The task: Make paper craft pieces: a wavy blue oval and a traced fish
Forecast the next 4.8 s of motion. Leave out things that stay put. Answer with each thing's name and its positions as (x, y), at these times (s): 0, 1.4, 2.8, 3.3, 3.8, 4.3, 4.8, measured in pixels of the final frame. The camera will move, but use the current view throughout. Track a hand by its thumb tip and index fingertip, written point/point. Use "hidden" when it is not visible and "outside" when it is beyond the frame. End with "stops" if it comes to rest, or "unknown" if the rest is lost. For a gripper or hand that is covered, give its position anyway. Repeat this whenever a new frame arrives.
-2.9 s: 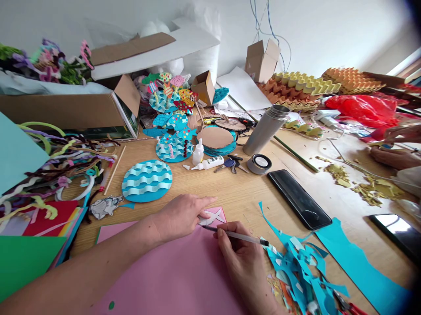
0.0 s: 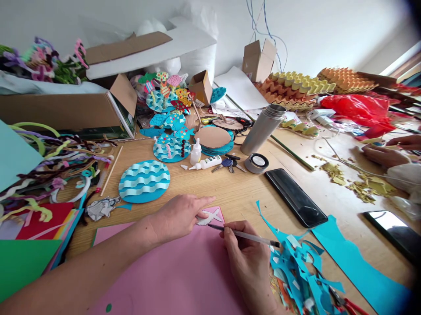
gray pen with black tip: (243, 234) (260, 237) (226, 218) stops
white paper fish template: (208, 217) (208, 217) (200, 219) stops
left hand: (196, 217)/(216, 200) (193, 228)/(207, 221) (192, 261)/(205, 230) (192, 261)/(203, 233) (193, 259)/(204, 231) (194, 258)/(205, 233) (195, 258)/(204, 235)
right hand: (225, 226)/(224, 234) (244, 227)/(243, 230) (216, 210)/(213, 220) stops

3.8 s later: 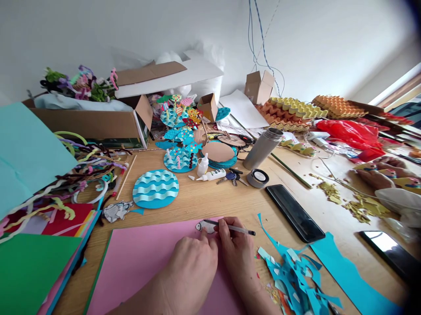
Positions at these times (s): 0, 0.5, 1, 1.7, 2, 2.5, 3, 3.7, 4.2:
gray pen with black tip: (230, 227) (230, 227) (231, 227) (233, 227) (234, 227) (236, 227) (237, 227) (239, 228) (241, 229)
right hand: (221, 220)/(218, 227) (222, 220)/(218, 227) (222, 220)/(218, 227) (224, 219)/(220, 227) (225, 219)/(221, 227) (227, 218)/(223, 227) (228, 218)/(224, 227) (231, 219)/(226, 228) (233, 220)/(228, 229)

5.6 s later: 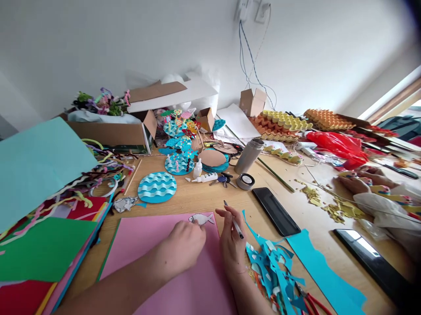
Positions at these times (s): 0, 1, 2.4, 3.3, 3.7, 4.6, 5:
gray pen with black tip: (234, 220) (219, 216) (214, 218) (239, 220) (233, 218) (197, 234) (188, 243)
white paper fish template: (201, 219) (201, 224) (201, 222) (197, 199) stops
colorful paper confetti dots: hidden hidden hidden hidden (114, 301) (104, 314) outside
left hand: (190, 247)/(198, 237) (192, 224)/(190, 223) (197, 219)/(192, 215) (194, 189)/(190, 186) (158, 240)/(165, 233) outside/(122, 292) outside/(135, 284)
right hand: (228, 214)/(224, 209) (218, 222)/(211, 214) (216, 227)/(206, 219) (234, 220)/(230, 211) (227, 220)/(224, 211) (190, 241)/(183, 233) (176, 262)/(174, 242)

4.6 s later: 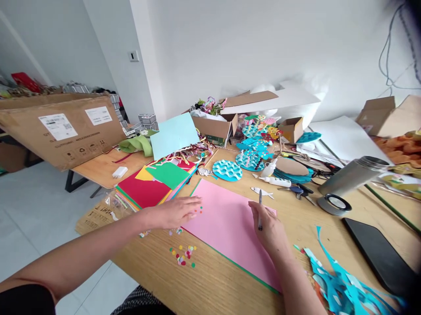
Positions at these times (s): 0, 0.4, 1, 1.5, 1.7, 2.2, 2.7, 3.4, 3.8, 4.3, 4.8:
gray pen with black tip: (261, 209) (250, 212) stops
colorful paper confetti dots: (198, 209) (188, 212) (173, 216) (174, 211) (173, 217) (173, 217) (173, 217) (174, 222) stops
left hand: (196, 216)/(205, 208) (203, 229)/(208, 213) (195, 263)/(204, 244) (196, 239)/(202, 228) (191, 257)/(199, 252) (193, 275)/(205, 256) (202, 266)/(211, 246) (179, 231)/(187, 222) (197, 194)/(195, 187) (203, 190)/(196, 186) (207, 197)/(206, 188)
right hand: (253, 210)/(247, 204) (237, 218)/(237, 207) stops

